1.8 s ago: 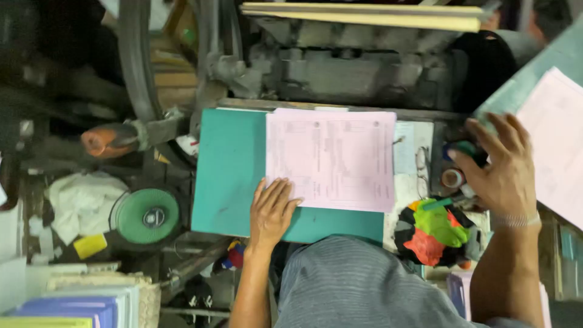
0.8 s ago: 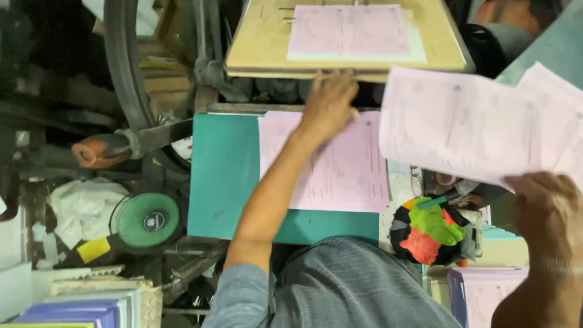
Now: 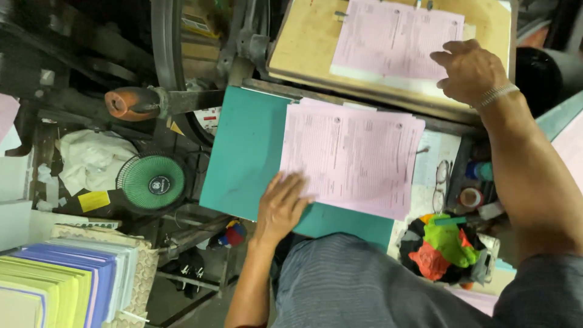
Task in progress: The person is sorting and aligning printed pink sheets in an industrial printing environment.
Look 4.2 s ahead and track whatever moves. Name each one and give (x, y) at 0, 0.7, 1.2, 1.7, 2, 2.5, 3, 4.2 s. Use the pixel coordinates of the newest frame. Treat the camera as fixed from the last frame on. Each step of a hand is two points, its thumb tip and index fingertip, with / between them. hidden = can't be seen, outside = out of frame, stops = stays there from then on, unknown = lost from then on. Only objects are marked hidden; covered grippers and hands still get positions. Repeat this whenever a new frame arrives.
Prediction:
stack of printed pink sheets: (351, 160) (355, 146) (357, 154) (357, 154) (357, 154) (357, 154) (364, 145) (361, 153)
printed pink sheet: (351, 159) (357, 146) (358, 158) (358, 158) hidden hidden hidden hidden
printed pink sheet: (398, 41) hidden hidden (386, 82) (348, 144) (363, 145) (368, 145) hidden
printed pink sheet: hidden outside (554, 158) (433, 47) (402, 26) hidden hidden (358, 151)
printed pink sheet: hidden hidden hidden hidden hidden outside outside (406, 37)
left hand: (310, 197)/(304, 179) (311, 150)/(291, 123) (459, 159)/(475, 152) (329, 99)/(335, 94) (293, 183)/(301, 172) (310, 174)/(306, 157) (310, 173)/(300, 153) (315, 191)/(310, 175)
right hand: (442, 82)/(435, 55) (554, 193)/outside (566, 226)/(551, 216) (482, 86)/(475, 91) (445, 59)/(436, 52) (547, 206)/outside outside (437, 88)/(433, 57)

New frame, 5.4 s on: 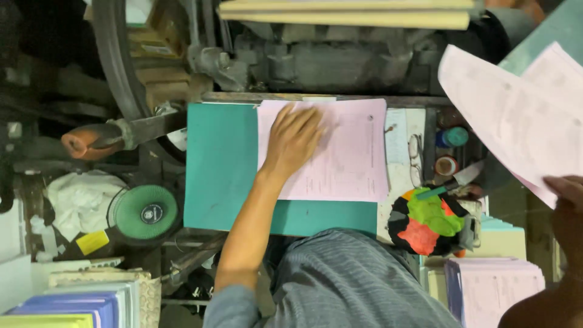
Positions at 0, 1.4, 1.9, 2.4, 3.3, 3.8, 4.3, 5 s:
printed pink sheet: (515, 118) hidden hidden (358, 27) (316, 144) (319, 143) (319, 143) hidden
printed pink sheet: hidden (570, 129) hidden hidden hidden hidden (342, 10) (302, 125)
printed pink sheet: hidden hidden hidden hidden (512, 109) (564, 130) (452, 74) (348, 22)
left hand: (323, 128)/(319, 109) (290, 187)/(282, 175) (294, 177)/(285, 163) (331, 79)/(317, 44) (280, 189)/(269, 173) (284, 183)/(273, 168) (320, 112)/(313, 89) (253, 172)/(258, 160)
right hand: (553, 186)/(544, 182) (543, 203)/(576, 186) unknown

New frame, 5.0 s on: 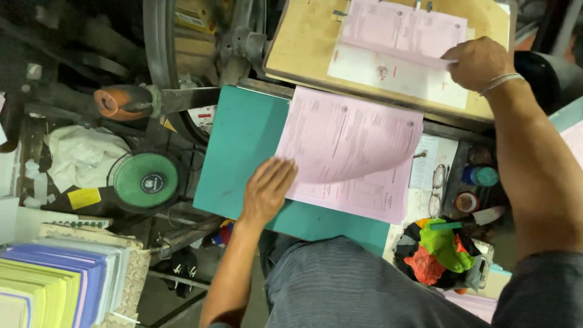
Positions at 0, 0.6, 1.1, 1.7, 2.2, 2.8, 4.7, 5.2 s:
stack of printed pink sheets: (348, 159) (348, 159) (348, 159) (348, 159) (348, 159) (348, 159) (337, 162) (358, 165)
printed pink sheet: (351, 138) (353, 155) (353, 155) (353, 155) hidden hidden hidden hidden
printed pink sheet: (404, 33) hidden hidden (395, 36) (334, 163) (340, 160) hidden hidden
printed pink sheet: hidden outside (542, 127) (476, 83) (390, 36) hidden (336, 156) (340, 156)
left hand: (287, 178)/(295, 167) (314, 198)/(306, 184) (318, 185)/(311, 171) (358, 92)/(354, 58) (274, 193)/(281, 184) (293, 199)/(290, 189) (286, 173)/(270, 147) (292, 173)/(277, 150)
right hand: (455, 67)/(445, 62) (581, 251)/outside unknown

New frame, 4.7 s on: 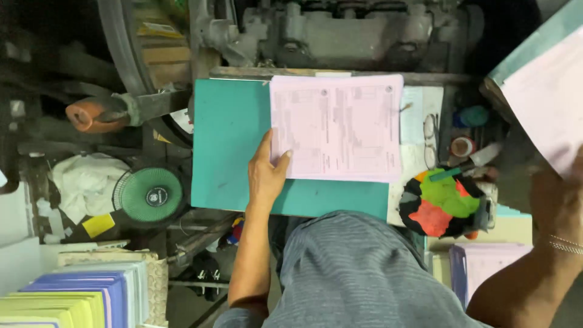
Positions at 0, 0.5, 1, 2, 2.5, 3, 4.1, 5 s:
stack of printed pink sheets: (336, 128) (349, 126) (334, 135) stops
printed pink sheet: (336, 128) (341, 128) (357, 128) hidden hidden hidden hidden hidden
printed pink sheet: hidden hidden outside (334, 103) (346, 111) (346, 111) hidden hidden
printed pink sheet: hidden hidden (514, 61) hidden hidden hidden (337, 128) (339, 138)
printed pink sheet: hidden hidden hidden hidden hidden hidden (546, 116) (561, 116)
left hand: (287, 151)/(268, 127) (293, 150)/(275, 129) (366, 56)/(354, 15) (288, 149)/(288, 135) (261, 131)/(263, 113) (343, 69)/(355, 44) (293, 163)/(276, 139) (324, 106)/(315, 82)

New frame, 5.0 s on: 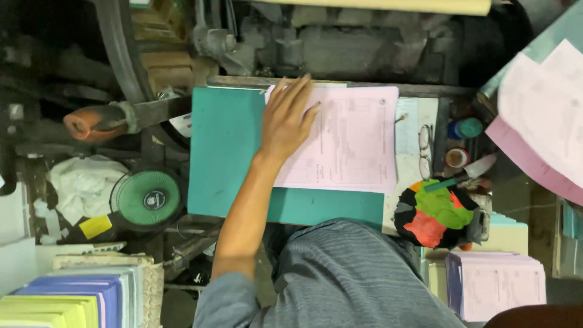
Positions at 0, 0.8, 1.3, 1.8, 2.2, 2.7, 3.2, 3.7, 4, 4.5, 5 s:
stack of printed pink sheets: (332, 138) (332, 138) (332, 138) (332, 138) (332, 138) (332, 138) (354, 132) (373, 90) (375, 94) (354, 104) (352, 133)
printed pink sheet: hidden (306, 113) (330, 130) (330, 130) (330, 130) hidden hidden hidden hidden hidden hidden
printed pink sheet: (545, 114) outside outside outside outside (337, 92) (358, 131) (375, 89) (377, 93) (355, 104) (352, 133)
printed pink sheet: hidden hidden (563, 79) (557, 124) (495, 96) (380, 9) outside stops
left hand: (318, 106)/(308, 83) (272, 167)/(279, 152) (296, 179)/(286, 163) (490, 150)/(519, 133) (377, 70)/(381, 40) (300, 132)/(301, 118) (318, 176)/(295, 136) (325, 152)/(303, 94) (326, 151)/(300, 94) (313, 161)/(279, 119) (161, 93)/(132, 90)
right hand: (542, 140)/(537, 137) (412, 17)/(398, 18) (496, 160)/(535, 126) (525, 178)/(518, 172) (541, 178)/(534, 169) (437, 37)/(436, 33) (445, 121)/(441, 92) (422, 152)/(442, 115) (409, 165)/(438, 125) (383, 171)/(409, 128) (414, 173)/(451, 144)

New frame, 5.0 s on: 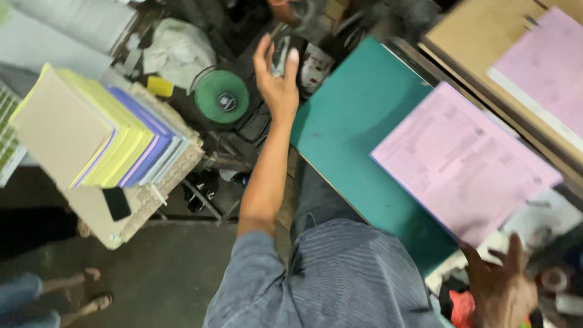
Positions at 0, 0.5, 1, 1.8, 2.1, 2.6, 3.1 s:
orange-handled press lever: (286, 9) outside hidden hidden hidden hidden hidden
stack of printed pink sheets: (465, 162) (465, 162) (465, 162) (465, 162) (465, 162) (428, 140) (427, 141)
printed pink sheet: (547, 68) hidden hidden (512, 111) (466, 146) (446, 147) (447, 148)
left hand: (295, 56)/(270, 38) outside unknown

